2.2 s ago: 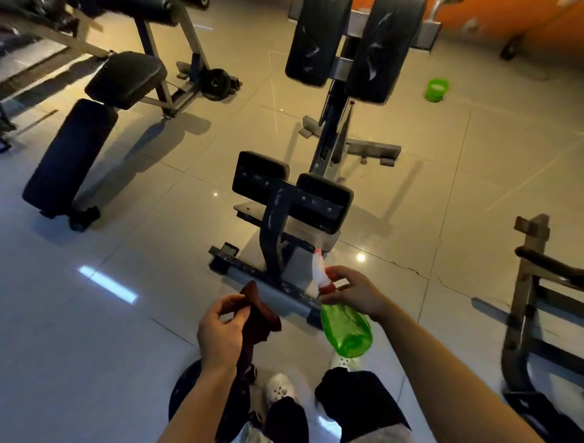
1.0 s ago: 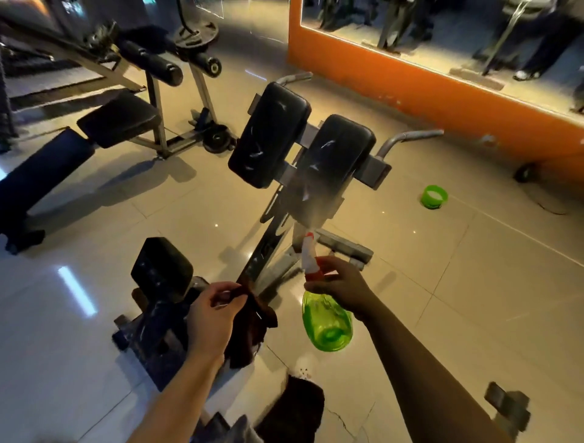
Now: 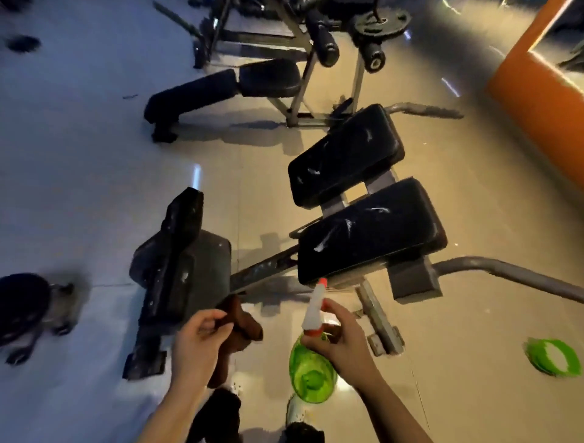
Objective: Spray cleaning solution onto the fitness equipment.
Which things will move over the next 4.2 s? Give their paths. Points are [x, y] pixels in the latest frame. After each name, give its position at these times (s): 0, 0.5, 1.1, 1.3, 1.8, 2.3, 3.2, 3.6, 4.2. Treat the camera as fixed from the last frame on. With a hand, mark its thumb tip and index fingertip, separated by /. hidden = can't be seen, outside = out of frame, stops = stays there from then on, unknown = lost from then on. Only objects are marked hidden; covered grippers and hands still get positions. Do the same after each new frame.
green spray bottle: [313, 358] [283, 379] [262, 341] [248, 343] [242, 358] [230, 362] [199, 358] [196, 353] [212, 362]
dark reddish-brown cloth: [235, 334] [212, 391] [225, 346] [218, 354] [201, 368] [194, 378] [182, 394] stops
left hand: [232, 328]/[230, 316] [208, 386]/[204, 381] [218, 340]/[215, 340] [213, 350]/[209, 349] [192, 362]/[187, 360] [182, 372]/[177, 371] [171, 389]/[167, 388] stops
right hand: [301, 343]/[316, 302] [267, 369]/[269, 335] [253, 335]/[252, 317] [239, 342]/[233, 322] [230, 356]/[223, 340] [218, 361]/[213, 347] [184, 353]/[180, 338] [184, 344]/[181, 335] [194, 358]/[189, 349]

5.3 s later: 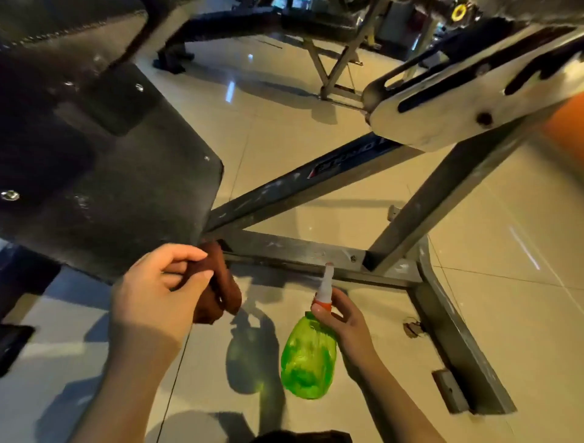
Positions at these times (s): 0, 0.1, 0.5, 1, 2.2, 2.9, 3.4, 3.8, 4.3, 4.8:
green spray bottle: [310, 347] [344, 365] [441, 433] [412, 402] hidden hidden hidden hidden hidden hidden
dark reddish-brown cloth: [214, 288] [237, 309] [307, 314] [286, 302] hidden hidden hidden hidden hidden hidden
left hand: [209, 270]/[207, 255] [238, 278]/[240, 262] [310, 285]/[311, 268] [288, 273]/[288, 259] unknown
right hand: [308, 309]/[317, 290] [339, 328]/[347, 306] [438, 384]/[443, 378] [418, 362]/[427, 359] unknown

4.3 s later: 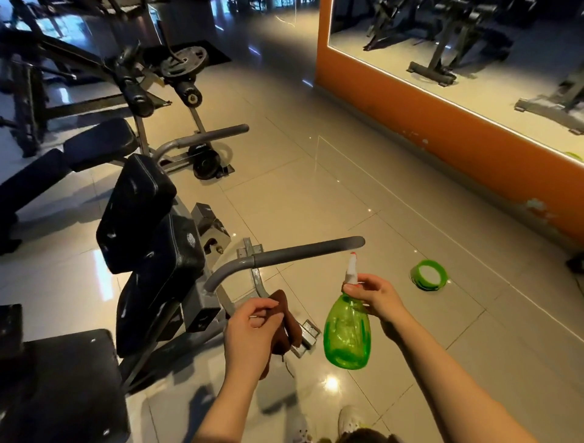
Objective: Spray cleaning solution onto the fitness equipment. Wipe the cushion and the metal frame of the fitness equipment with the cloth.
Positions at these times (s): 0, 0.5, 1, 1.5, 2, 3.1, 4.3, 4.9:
green spray bottle: [348, 325] [410, 268] [467, 204] [456, 194] [409, 229] hidden [405, 248] [405, 248]
dark reddish-brown cloth: [284, 329] [378, 267] [435, 196] [414, 180] [383, 222] [448, 165] [467, 109] [459, 189]
left hand: [279, 313]/[277, 304] [373, 262]/[376, 251] [431, 196]/[432, 187] [413, 184]/[414, 175] [384, 226]/[384, 221] [454, 169]/[453, 165] [459, 110]/[454, 106] [454, 207]/[449, 214]
right hand: [341, 289]/[344, 281] [411, 248]/[422, 232] [466, 195]/[478, 177] [457, 191]/[467, 180] [410, 225]/[419, 223] [452, 166]/[446, 174] [491, 100]/[495, 95] [449, 145]/[457, 137]

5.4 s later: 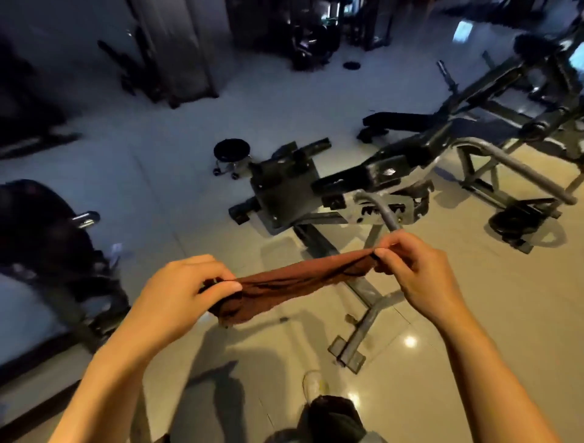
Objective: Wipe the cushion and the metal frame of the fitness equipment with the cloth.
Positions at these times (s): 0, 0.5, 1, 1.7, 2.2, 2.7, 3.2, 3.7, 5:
dark reddish-brown cloth: [292, 283] [228, 199] [218, 170] [138, 113] [123, 68] [144, 42] [182, 40] [228, 33] [282, 55]
left hand: [246, 284]/[237, 293] [192, 205]/[192, 202] [182, 177]/[178, 166] [109, 119]/[106, 113] [91, 72]/[88, 69] [120, 36]/[120, 39] [180, 34]/[177, 34] [225, 24]/[225, 28] [299, 53]/[299, 51]
right hand: [375, 250]/[372, 252] [280, 170]/[280, 176] [259, 146]/[256, 140] [174, 99]/[171, 94] [152, 58]/[149, 58] [166, 26]/[166, 35] [192, 39]/[192, 37] [236, 25]/[240, 39] [277, 57]/[275, 54]

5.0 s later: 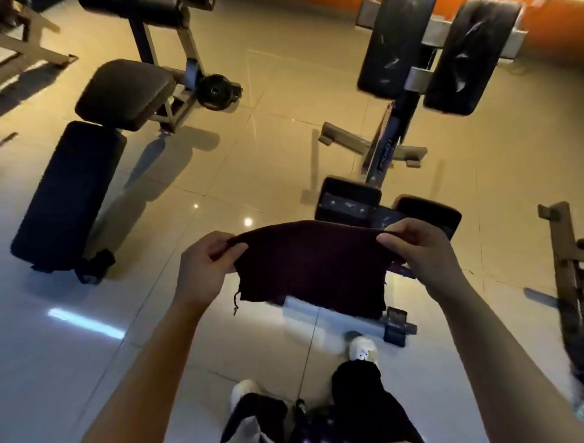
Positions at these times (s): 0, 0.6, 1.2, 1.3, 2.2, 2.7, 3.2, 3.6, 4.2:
dark reddish-brown cloth: [313, 267] [325, 293] [323, 306] [324, 308] [343, 347] [320, 306] [331, 304] [352, 304] [319, 332]
left hand: [241, 245]/[243, 241] [296, 281]/[295, 277] [289, 288]/[292, 288] [288, 291]/[288, 287] [302, 331]/[303, 325] [277, 302]/[277, 295] [301, 292]/[302, 282] [315, 284]/[316, 273] [286, 320]/[302, 319]
right hand: [378, 236]/[383, 242] [359, 286]/[356, 283] [359, 296]/[359, 294] [362, 300]/[363, 298] [381, 329]/[381, 330] [352, 293]/[348, 291] [374, 285]/[367, 285] [395, 297]/[389, 298] [368, 320]/[363, 318]

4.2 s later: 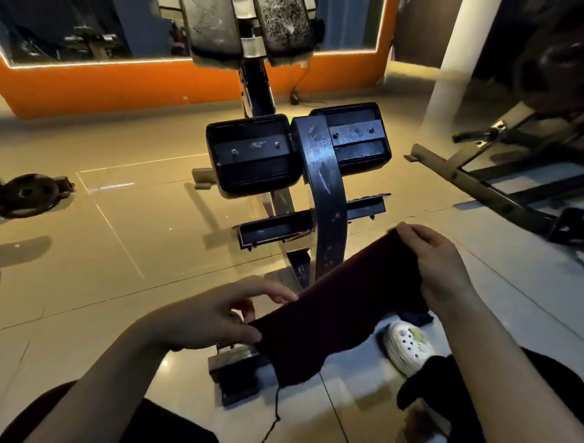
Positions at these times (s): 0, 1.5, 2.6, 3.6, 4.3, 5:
dark reddish-brown cloth: [342, 306] [279, 248] [299, 166] [306, 146] [314, 148] [313, 162]
left hand: [266, 334]/[296, 297] [259, 230]/[266, 209] [284, 139]/[286, 128] [249, 154]/[252, 146] [260, 160]/[261, 149] [259, 158]/[261, 148]
right hand: [396, 221]/[386, 228] [290, 231]/[284, 222] [334, 136]/[338, 131] [295, 120]/[323, 104] [305, 114]/[329, 102] [304, 133]/[330, 120]

